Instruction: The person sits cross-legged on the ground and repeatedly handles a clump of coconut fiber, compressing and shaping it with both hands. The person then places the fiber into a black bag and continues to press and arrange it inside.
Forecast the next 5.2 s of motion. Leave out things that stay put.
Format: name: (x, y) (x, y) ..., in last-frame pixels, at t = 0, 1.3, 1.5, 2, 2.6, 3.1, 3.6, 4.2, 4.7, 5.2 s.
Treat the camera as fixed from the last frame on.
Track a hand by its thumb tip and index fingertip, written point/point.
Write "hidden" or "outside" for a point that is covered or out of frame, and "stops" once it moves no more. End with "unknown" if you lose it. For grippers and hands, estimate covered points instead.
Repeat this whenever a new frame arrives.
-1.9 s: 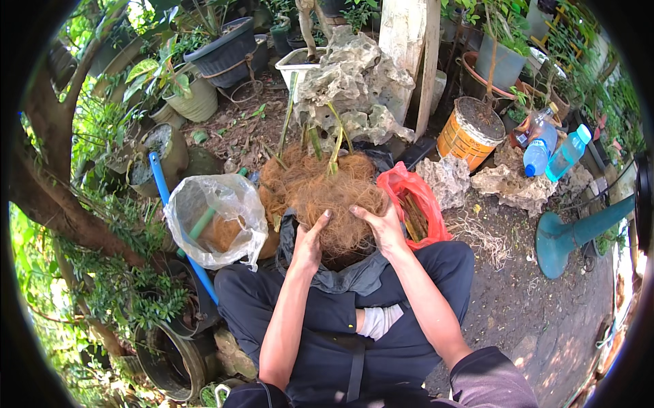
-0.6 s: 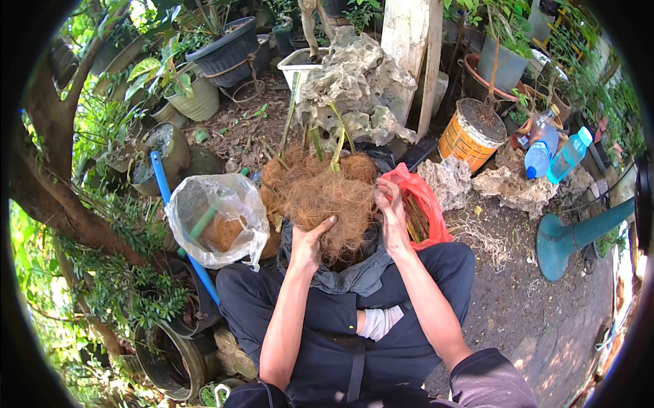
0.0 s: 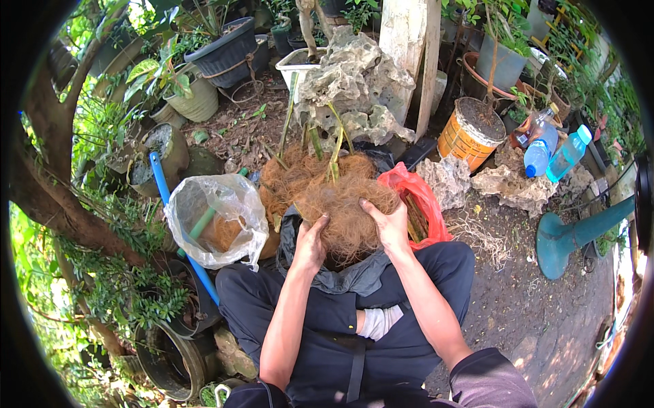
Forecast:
clump of brown coconut fiber: (345, 214) (353, 211) (351, 208) (331, 221) (288, 210) (292, 210) (297, 210) (326, 232) (332, 239) (331, 234)
snake plant cutting with soil ball: hidden hidden hidden hidden hidden (338, 221) (368, 190) (340, 205) (335, 209) (313, 210)
left hand: (325, 214)/(324, 204) (326, 215)/(322, 203) (299, 212)/(315, 199) (307, 213)/(329, 197) (261, 213)/(279, 193) unknown
right hand: (362, 201)/(369, 186) (356, 208)/(370, 187) (355, 207)/(368, 185) (337, 219)/(373, 181) (343, 244)/(351, 223) (335, 239)/(342, 217) (364, 202)/(367, 186) (333, 228)/(347, 202) (333, 229)/(347, 202) (354, 215)/(366, 190)

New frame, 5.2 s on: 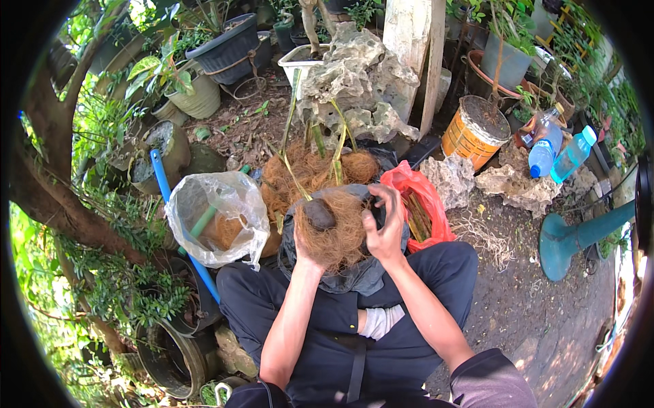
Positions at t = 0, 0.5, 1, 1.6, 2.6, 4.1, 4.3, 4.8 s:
clump of brown coconut fiber: (333, 233) (328, 230) (338, 226) (353, 213) (348, 217) (350, 219) (342, 219) (331, 218)
snake plant cutting with soil ball: (315, 208) (311, 206) (321, 208) (325, 190) (326, 189) (312, 197) (305, 197) (297, 199)
left hand: (298, 208)/(324, 197) (297, 209)/(323, 196) (308, 209)/(320, 199) (338, 228)/(334, 201) (310, 225)/(322, 208) (328, 221)/(328, 206) (319, 217)/(317, 205) (322, 221)/(305, 197)
right hand: (357, 214)/(369, 188) (332, 261)/(332, 199) (325, 258)/(334, 198) (336, 229)/(349, 198) (335, 232)/(347, 196) (354, 223)/(350, 207) (341, 232)/(346, 199) (332, 235)/(352, 196)

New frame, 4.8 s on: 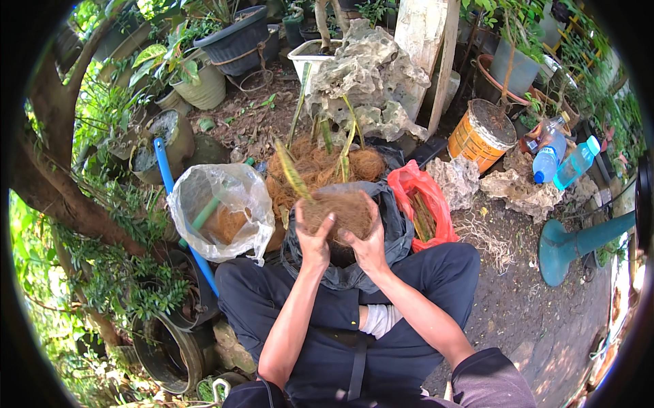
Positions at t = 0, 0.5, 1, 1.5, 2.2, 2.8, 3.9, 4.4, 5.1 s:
clump of brown coconut fiber: (338, 214) (351, 215) (331, 215) (357, 216) (371, 205) (362, 215) (369, 220) (362, 219) (375, 212)
snake plant cutting with soil ball: (305, 194) (312, 201) (283, 204) (315, 198) (336, 185) (318, 203) (326, 206) (326, 203) (343, 196)
left hand: (328, 217)/(311, 193) (347, 222)/(335, 203) (307, 212)/(313, 207) (317, 221)/(335, 201) (321, 210)/(335, 208) (342, 214)/(341, 202) (347, 215)/(353, 201) (346, 211)/(351, 204) (351, 208)/(360, 198)
right hand: (340, 231)/(360, 193) (354, 215)/(366, 199) (319, 246)/(332, 216) (352, 222)/(357, 207) (370, 209)/(376, 196) (349, 225)/(353, 211) (357, 219)/(360, 207) (354, 220)/(359, 203) (375, 207)/(374, 195)

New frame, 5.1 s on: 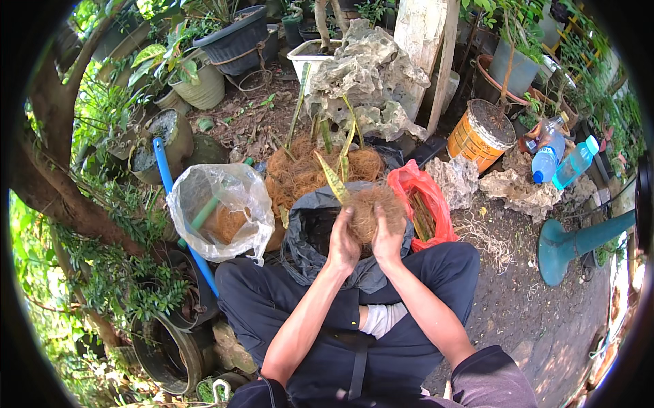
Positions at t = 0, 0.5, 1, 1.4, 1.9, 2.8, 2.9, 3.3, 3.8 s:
clump of brown coconut fiber: (374, 212) (359, 221) (366, 225) (374, 222) (364, 220) (358, 231) (360, 230) (366, 225) (356, 230)
left hand: (351, 208)/(358, 198) (347, 211)/(353, 205) (335, 212)/(357, 203) (346, 211)/(357, 204) (346, 208)/(356, 204) (347, 215)/(356, 211) (336, 212)/(353, 207) stops
right hand: (374, 207)/(373, 195) (356, 225)/(358, 205) (359, 223)/(361, 206) (366, 218)/(365, 202) (355, 225)/(360, 199) (348, 236)/(354, 208) (357, 228)/(359, 203) (374, 220)/(363, 203) (350, 237)/(351, 211)

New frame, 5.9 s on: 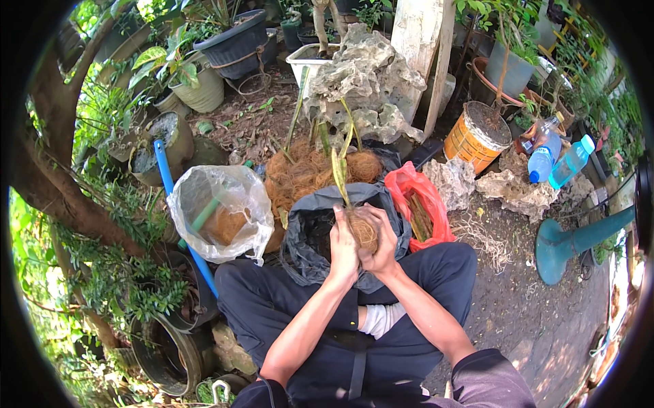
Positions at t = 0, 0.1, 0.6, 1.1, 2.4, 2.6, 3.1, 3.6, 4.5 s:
clump of brown coconut fiber: (362, 231) (362, 230) (373, 219) (360, 225) (357, 217) (361, 216) (366, 171) (365, 164) (358, 167)
snake plant cutting with soil ball: (345, 198) (348, 199) (352, 193) (346, 193) (358, 197) (367, 194) (358, 150) (361, 153) (353, 162)
left hand: (336, 208)/(359, 210) (335, 210)/(358, 209) (349, 211)/(354, 206) (328, 205)/(350, 205) (349, 209)/(352, 202) (361, 213)/(354, 197) (375, 179)/(357, 154) (371, 176)/(358, 155) (358, 184)/(348, 169)
right hand: (356, 247)/(360, 210) (369, 232)/(364, 214) (401, 207)/(380, 201) (369, 222)/(361, 211) (371, 199)/(347, 207) (378, 196)/(353, 202) (389, 158)/(380, 156) (375, 183)/(377, 173) (371, 181)/(367, 175)

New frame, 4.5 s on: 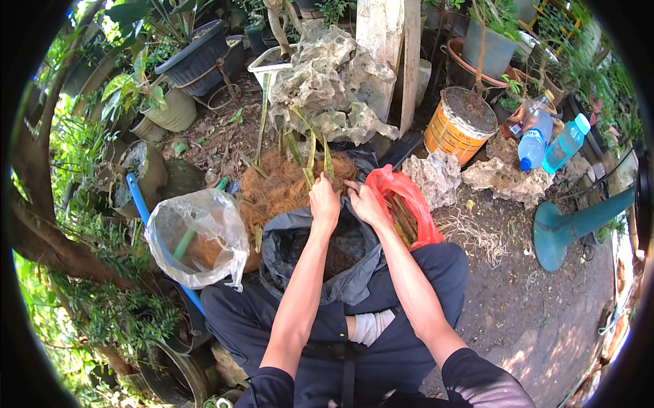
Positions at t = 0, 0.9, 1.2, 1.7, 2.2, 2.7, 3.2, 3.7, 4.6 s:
black plastic bag of soil: (329, 252) (321, 242) (321, 241) (327, 247) (321, 244) stops
left hand: (337, 192)/(325, 178) (333, 281)/(320, 271) (321, 261)/(317, 247) (338, 275)/(323, 272) (309, 240)/(307, 222) (306, 240)/(303, 226) (315, 247)/(311, 236) (312, 246)/(312, 235) (318, 240)/(312, 232)
right hand: (350, 188)/(345, 182) (348, 268)/(343, 257) (342, 242)/(338, 237) (351, 263)/(355, 238) (318, 259)/(341, 224) (316, 262)/(331, 227) (323, 246)/(329, 229) (322, 243)/(326, 234) (318, 250)/(328, 230)

